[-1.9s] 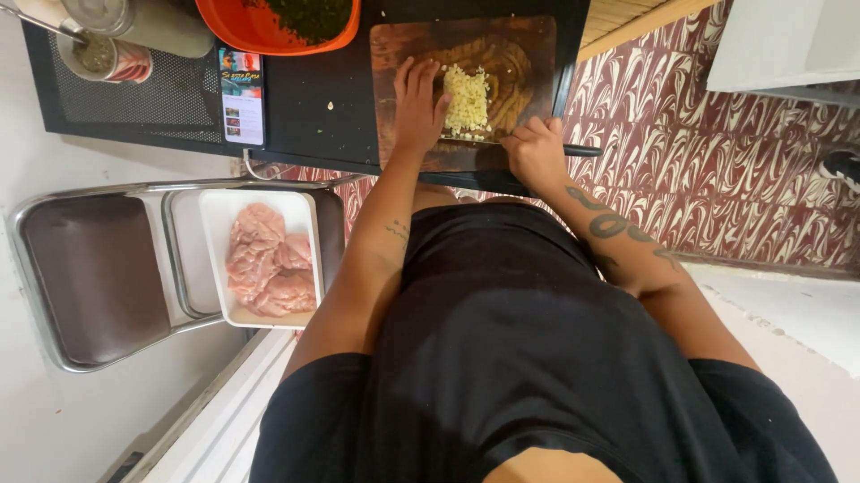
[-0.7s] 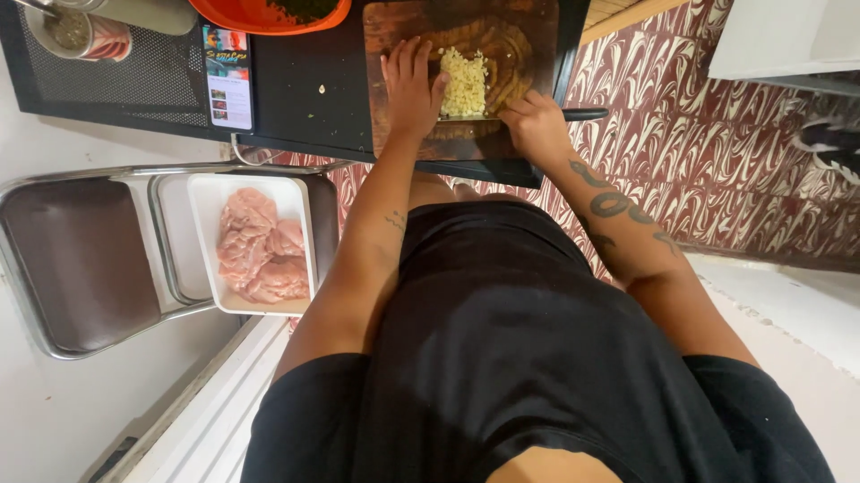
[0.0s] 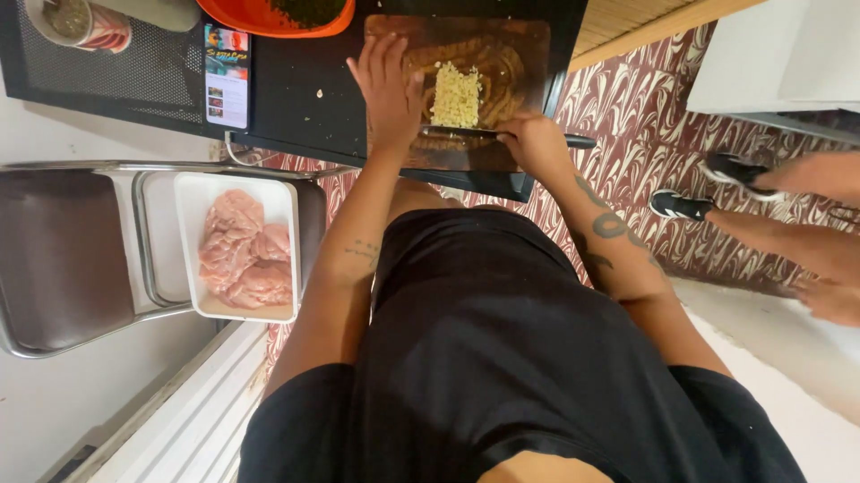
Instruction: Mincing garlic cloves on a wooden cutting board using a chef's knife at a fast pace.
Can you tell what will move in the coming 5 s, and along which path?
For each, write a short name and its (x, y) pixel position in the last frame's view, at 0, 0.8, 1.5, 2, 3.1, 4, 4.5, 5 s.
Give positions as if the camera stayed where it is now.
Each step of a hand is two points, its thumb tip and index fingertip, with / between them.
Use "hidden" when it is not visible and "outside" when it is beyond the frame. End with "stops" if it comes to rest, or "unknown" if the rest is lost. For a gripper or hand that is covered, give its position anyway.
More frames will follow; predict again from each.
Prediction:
chef's knife with black handle: (494, 134) (488, 150) (515, 157) (521, 172) (527, 154) (470, 141) (437, 141) (429, 144)
left hand: (413, 68)/(406, 40) (479, 161)/(477, 112) (500, 190)/(511, 132) (465, 117)/(456, 71) (318, 114)/(371, 75) (290, 111)/(328, 84) (284, 70)/(331, 61) (248, 76)/(297, 67)
right hand: (500, 135)/(498, 130) (496, 165)/(498, 162) (519, 170)/(506, 176) (526, 182)/(516, 190) (541, 156)/(549, 154) (486, 159)/(496, 162) (436, 155)/(444, 161) (432, 158)/(437, 176)

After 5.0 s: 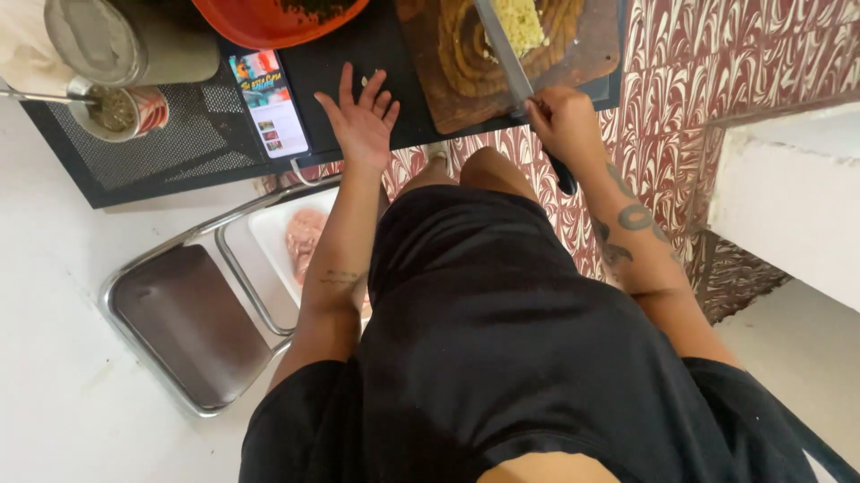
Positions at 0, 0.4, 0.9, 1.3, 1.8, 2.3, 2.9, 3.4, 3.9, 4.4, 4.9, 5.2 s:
chef's knife with black handle: (520, 89) (531, 97) (562, 80) (557, 79) (558, 52) (566, 47) (559, 48) (563, 46) (561, 51) (555, 61) (558, 44) (552, 41)
left hand: (316, 98)/(349, 65) (340, 60)/(376, 26) (393, 49)/outside (518, 37)/outside (507, 17)/outside (504, 8)/outside (511, 7)/outside (499, 16)/outside (503, 19)/outside (511, 24)/outside (491, 16)/outside (493, 19)/outside
right hand: (528, 102)/(539, 119) (538, 119)/(547, 131) (588, 98)/(576, 82) (558, 72)/(567, 78) (558, 45)/(568, 52) (565, 39)/(571, 46) (564, 38)/(565, 48) (580, 36)/(575, 49) (573, 45)/(559, 51) (572, 56)/(564, 65) (571, 36)/(556, 43) (567, 29)/(569, 42)

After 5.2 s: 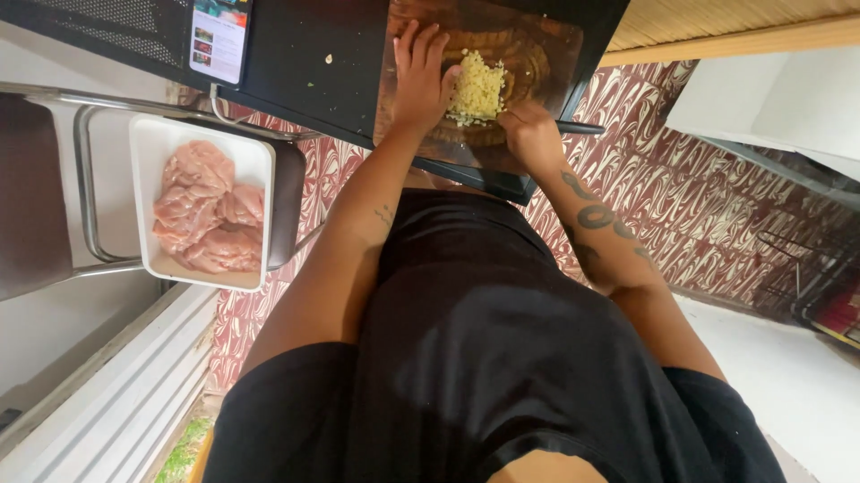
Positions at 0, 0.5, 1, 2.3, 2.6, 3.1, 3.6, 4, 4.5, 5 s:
chef's knife with black handle: (497, 119) (491, 118) (497, 112) (492, 106) (492, 106) (489, 114) (489, 124) (494, 87) (484, 88) (486, 94)
left hand: (458, 69)/(449, 36) (459, 70)/(448, 38) (461, 61)/(438, 26) (442, 50)/(417, 19) (441, 54)/(419, 22) (436, 58)/(418, 24) (440, 66)/(426, 32) (430, 56)/(416, 25) stops
right hand: (512, 117)/(508, 128) (509, 115)/(497, 122) (507, 110)/(505, 125) (508, 112)/(496, 113) (510, 115)/(501, 121) (505, 129)/(499, 132) (502, 137)/(500, 142) (495, 83)/(487, 93) (500, 91)/(484, 88) (498, 98)/(493, 102)

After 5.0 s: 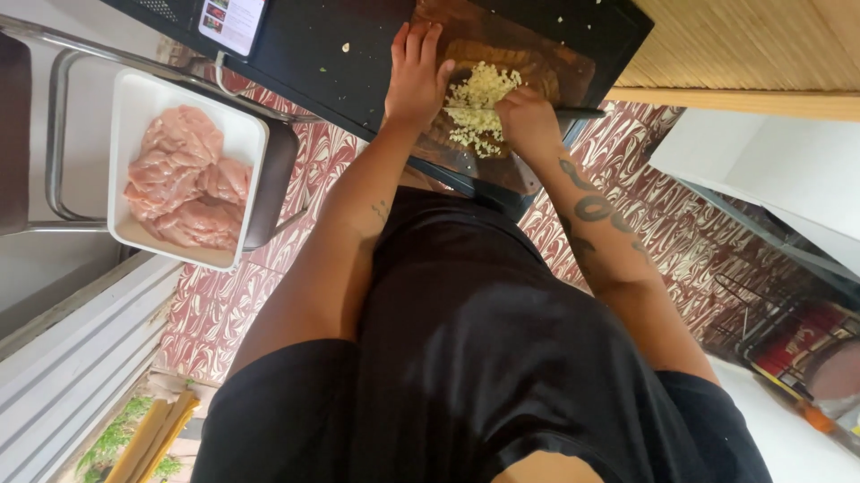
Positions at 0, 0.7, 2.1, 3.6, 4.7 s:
chef's knife with black handle: (497, 109) (499, 120) (509, 93) (509, 101) (503, 113)
right hand: (509, 115)/(503, 118) (511, 137)/(503, 138) (521, 93)/(510, 93) (522, 101)/(507, 103) (510, 116)/(506, 119)

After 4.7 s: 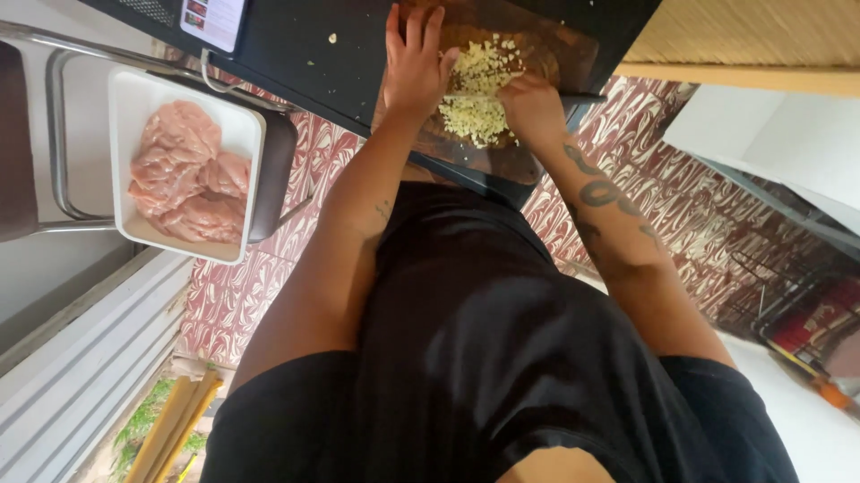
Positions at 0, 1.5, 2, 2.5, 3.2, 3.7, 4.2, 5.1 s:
chef's knife with black handle: (500, 97) (502, 88) (504, 72) (509, 48) (510, 61) (512, 93) (520, 97) (526, 122)
left hand: (458, 46)/(437, 10) (453, 47)/(432, 5) (447, 36)/(428, 1) (448, 25)/outside (446, 36)/(428, 1) (472, 40)/outside (519, 180)/(516, 168) (506, 205)/(538, 142)
right hand: (508, 99)/(504, 103) (516, 95)/(509, 101) (514, 78)/(512, 81) (525, 60)/(515, 59) (507, 62)/(504, 68) (517, 103)/(517, 94) (527, 123)/(529, 106) (509, 188)/(525, 152)

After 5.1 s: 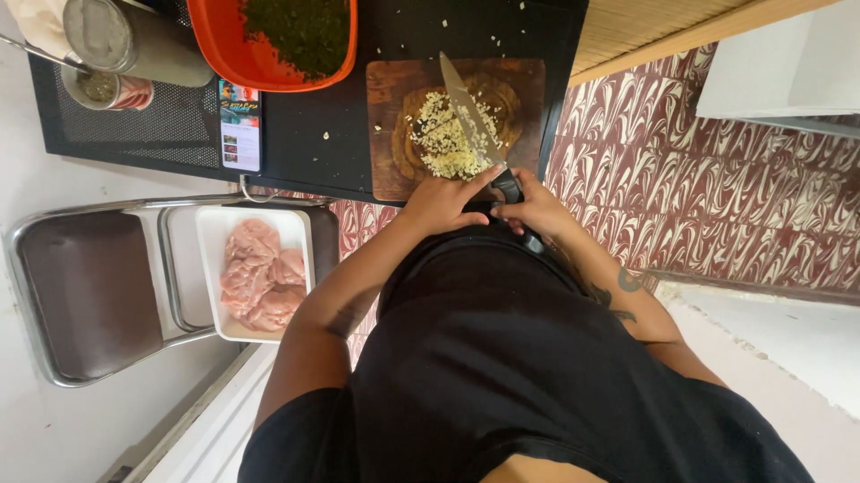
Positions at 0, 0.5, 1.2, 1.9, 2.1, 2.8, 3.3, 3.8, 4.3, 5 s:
chef's knife with black handle: (490, 153) (487, 166) (529, 213) (508, 171) (503, 162) (552, 190) (512, 193) (545, 193) (508, 149) (523, 153)
left hand: (489, 227)/(498, 165) (482, 214)/(496, 161) (455, 170)/(455, 114) (527, 238)/(538, 168) (521, 228)/(531, 159) (473, 164)/(459, 116) (375, 136)/(443, 118) (329, 148)/(381, 115) (288, 165)/(327, 125) (287, 185)/(325, 147)
right hand: (494, 212)/(501, 177) (494, 223)/(502, 185) (546, 267)/(544, 239) (525, 217)/(553, 191) (529, 213)/(557, 191) (578, 236)/(601, 208) (544, 224)/(543, 206) (564, 206)/(561, 190) (537, 151)/(532, 138) (556, 147)/(548, 138)

